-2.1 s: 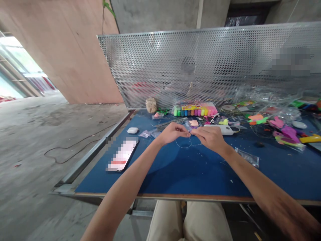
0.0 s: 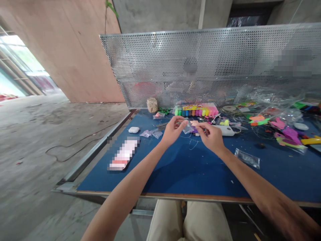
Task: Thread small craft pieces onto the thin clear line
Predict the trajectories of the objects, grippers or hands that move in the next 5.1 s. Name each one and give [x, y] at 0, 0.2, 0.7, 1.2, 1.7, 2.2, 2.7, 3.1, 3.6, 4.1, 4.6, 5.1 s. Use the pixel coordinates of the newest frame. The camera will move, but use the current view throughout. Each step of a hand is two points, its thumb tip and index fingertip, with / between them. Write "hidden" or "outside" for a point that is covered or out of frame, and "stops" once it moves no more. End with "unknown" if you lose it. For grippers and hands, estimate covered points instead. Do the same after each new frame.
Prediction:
thin clear line: [192, 133] [193, 133] [194, 130] [191, 125] [185, 132] [184, 137] [188, 138] [189, 136] [192, 121] [190, 124] [189, 122] [188, 126]
left hand: [186, 123]/[185, 122] [189, 128]/[189, 125] [180, 120]/[185, 117] [187, 123]/[189, 120] [184, 121]/[186, 122] [185, 123]/[185, 127] [186, 124]/[187, 122] [186, 125]/[187, 126] [185, 122]/[186, 122] stops
right hand: [199, 128]/[197, 127] [201, 125]/[199, 124] [205, 123]/[198, 121] [201, 127]/[195, 122] [199, 128]/[194, 128] [198, 132]/[193, 132] [199, 132]/[194, 130] [199, 132]/[193, 129] [204, 125]/[202, 123] [197, 125]/[194, 127] [198, 127]/[197, 120] [193, 129]/[189, 127]

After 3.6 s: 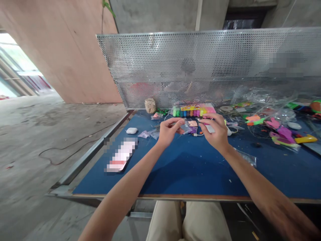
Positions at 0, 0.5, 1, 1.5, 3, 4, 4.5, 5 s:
thin clear line: [191, 122] [189, 124] [187, 122] [186, 127] [193, 136] [201, 146] [189, 128] [184, 127]
left hand: [183, 122]/[184, 122] [185, 123]/[185, 123] [182, 121]/[183, 121] [184, 122]/[184, 122] [186, 122]/[187, 124] [197, 142]/[197, 140] [186, 125]/[183, 123] [180, 122]/[183, 125]
right hand: [202, 125]/[200, 123] [195, 126]/[193, 127] [196, 127]/[195, 121] [191, 130]/[188, 127] [194, 126]/[191, 123] [192, 127]/[192, 134] [192, 128]/[190, 137] [189, 137]/[185, 139]

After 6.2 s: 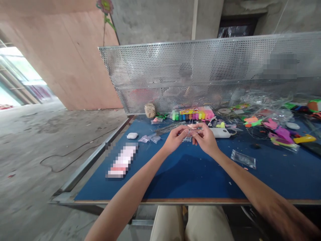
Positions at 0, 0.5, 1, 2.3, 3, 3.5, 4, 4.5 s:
thin clear line: [190, 129] [187, 133] [177, 139] [191, 135] [192, 131] [191, 130] [192, 133] [194, 127]
left hand: [189, 130]/[192, 131] [186, 132]/[186, 134] [167, 118]/[169, 119] [190, 136]/[190, 140] [189, 133]/[189, 134] [187, 131]/[187, 133] [191, 137]/[189, 139] [188, 130]/[185, 134]
right hand: [192, 132]/[191, 128] [190, 134]/[191, 139] [193, 132]/[191, 137] [197, 128]/[195, 127] [199, 125]/[192, 125] [198, 126]/[191, 127] [196, 129]/[196, 116] [203, 124]/[200, 118]

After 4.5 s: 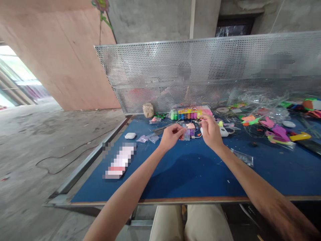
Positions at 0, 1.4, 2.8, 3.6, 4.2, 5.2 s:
thin clear line: [193, 126] [193, 129] [189, 129] [188, 132] [190, 128] [191, 143]
left hand: [186, 129]/[183, 133] [186, 131]/[185, 128] [183, 130]/[181, 129] [185, 135]/[184, 134] [184, 131]/[183, 131] [187, 146]/[188, 141]
right hand: [202, 123]/[198, 117] [195, 127]/[193, 129] [196, 129]/[192, 129] [193, 131]/[190, 127] [201, 125]/[202, 116] [196, 129]/[193, 130]

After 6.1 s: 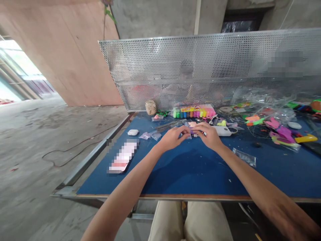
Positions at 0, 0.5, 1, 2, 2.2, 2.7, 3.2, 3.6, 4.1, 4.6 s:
thin clear line: [191, 135] [187, 143] [180, 140] [181, 144] [183, 146] [178, 136] [184, 146] [189, 148] [188, 149] [185, 142]
left hand: [189, 135]/[191, 133] [185, 129]/[187, 128] [181, 124]/[183, 126] [183, 127]/[184, 129] [186, 130]/[188, 131] [179, 123]/[182, 126] [189, 130]/[190, 132] [191, 131]/[193, 132] [189, 132]/[192, 133] [182, 128]/[182, 129]
right hand: [196, 131]/[191, 130] [192, 134]/[192, 136] [196, 128]/[193, 131] [191, 136]/[190, 139] [188, 139]/[188, 141] [193, 132]/[187, 132] [193, 138]/[195, 140] [191, 140]/[186, 139] [191, 136]/[189, 139] [192, 133]/[190, 133]

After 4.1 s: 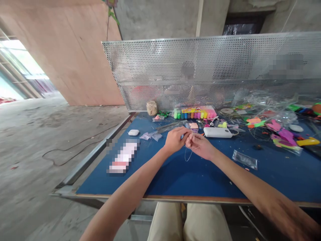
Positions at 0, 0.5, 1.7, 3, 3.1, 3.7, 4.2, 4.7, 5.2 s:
thin clear line: [189, 150] [186, 143] [189, 151] [191, 145] [193, 145] [191, 148] [191, 146] [190, 149] [189, 154]
left hand: [190, 133]/[193, 133] [183, 129]/[183, 129] [190, 136]/[189, 139] [187, 133]/[188, 136] [187, 134]/[188, 136] [187, 133]/[186, 133] [189, 129]/[189, 132] [188, 134]/[187, 136] [188, 137]/[188, 138]
right hand: [192, 137]/[190, 140] [193, 134]/[191, 134] [197, 136]/[191, 134] [196, 132]/[194, 133] [196, 133]/[194, 134] [195, 134]/[195, 136] [198, 131]/[198, 133] [195, 138]/[195, 140] [194, 140]/[194, 142]

